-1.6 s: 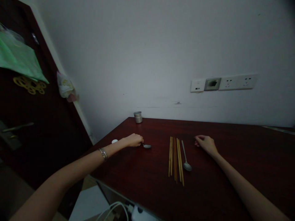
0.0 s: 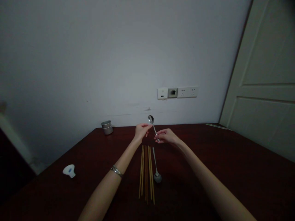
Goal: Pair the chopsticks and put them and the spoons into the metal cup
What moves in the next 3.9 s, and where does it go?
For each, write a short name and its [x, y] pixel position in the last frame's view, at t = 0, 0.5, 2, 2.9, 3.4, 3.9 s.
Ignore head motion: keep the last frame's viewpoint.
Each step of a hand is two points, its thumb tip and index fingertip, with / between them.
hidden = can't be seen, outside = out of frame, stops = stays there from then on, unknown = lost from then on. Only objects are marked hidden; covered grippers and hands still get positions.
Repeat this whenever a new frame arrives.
metal spoon: [153, 126] [158, 130] [162, 158] [162, 162] stops
left hand: [152, 125]/[151, 127] [155, 132]/[157, 132] [146, 135]/[146, 139] [143, 138]/[143, 141] stops
right hand: [155, 137]/[156, 137] [162, 132]/[162, 135] [158, 145]/[159, 142] [157, 151]/[158, 148] stops

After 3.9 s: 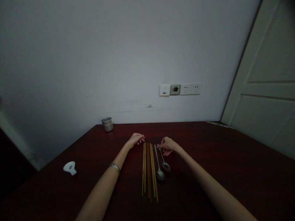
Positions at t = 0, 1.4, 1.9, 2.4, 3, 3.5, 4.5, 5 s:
white ceramic soup spoon: [71, 168] [71, 168] [71, 168] [71, 170] [72, 169] [72, 168] [138, 129] [160, 125]
left hand: [144, 135]/[145, 139] [119, 147]/[118, 152] [78, 173]/[74, 190] [68, 175]/[74, 183] [77, 171]/[77, 179] [78, 174]/[77, 180] [130, 127]/[127, 130] [155, 116]/[152, 121]
right hand: [157, 147]/[161, 147] [172, 141]/[172, 139] unknown

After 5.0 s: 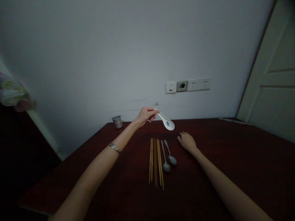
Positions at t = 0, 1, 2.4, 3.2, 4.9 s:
white ceramic soup spoon: [165, 121] [168, 132] [174, 146] [174, 148] [174, 149]
left hand: [160, 111]/[157, 116] [168, 118]/[165, 124] [148, 125]/[151, 129] [148, 126]/[151, 130] [131, 121]/[133, 122]

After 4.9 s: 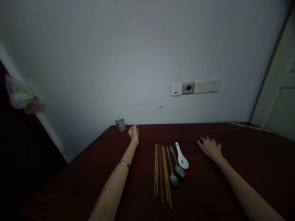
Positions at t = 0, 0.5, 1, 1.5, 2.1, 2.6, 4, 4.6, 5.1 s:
metal cup: [121, 125] [121, 125] [121, 125] [136, 126] [166, 128] [168, 130] [168, 134] stops
left hand: [135, 125]/[137, 126] [118, 126]/[113, 126] [124, 123]/[116, 123] unknown

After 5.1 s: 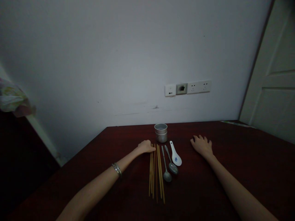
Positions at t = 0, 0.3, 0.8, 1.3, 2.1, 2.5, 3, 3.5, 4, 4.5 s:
pair of light wooden chopsticks: [151, 169] [151, 169] [149, 161] [163, 145] [167, 139] stops
left hand: [155, 149]/[150, 149] [155, 149]/[150, 148] [153, 138]/[150, 142] [163, 121]/[160, 125] [168, 119]/[166, 123] [167, 118]/[170, 120] [167, 119]/[168, 121] [168, 119]/[165, 120] stops
right hand: [192, 139]/[194, 137] [192, 140]/[194, 137] [193, 139]/[195, 136] [167, 128]/[163, 126] [165, 128]/[161, 128] [166, 129]/[161, 130] [166, 129]/[160, 129] stops

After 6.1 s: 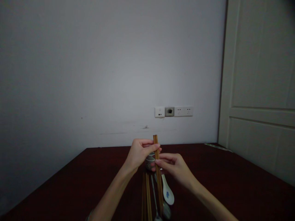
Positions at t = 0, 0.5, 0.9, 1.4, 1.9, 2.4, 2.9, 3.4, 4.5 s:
pair of light wooden chopsticks: [159, 175] [155, 179] [157, 180] [156, 178] [156, 178] [156, 177] [156, 174] [155, 173] [154, 179]
left hand: [160, 145]/[161, 147] [159, 150]/[161, 149] [161, 153]/[164, 151] [161, 155]/[164, 154] [161, 153]/[164, 151] [161, 154]/[164, 153] [160, 153]/[164, 151] [161, 152]/[164, 151] [160, 154]/[162, 155]
right hand: [157, 161]/[151, 159] [160, 141]/[156, 136] [159, 143]/[157, 144] [159, 145]/[156, 147] [160, 146]/[156, 143] [160, 147]/[156, 146] [158, 147]/[155, 140] [158, 146]/[155, 144] [157, 146]/[155, 146]

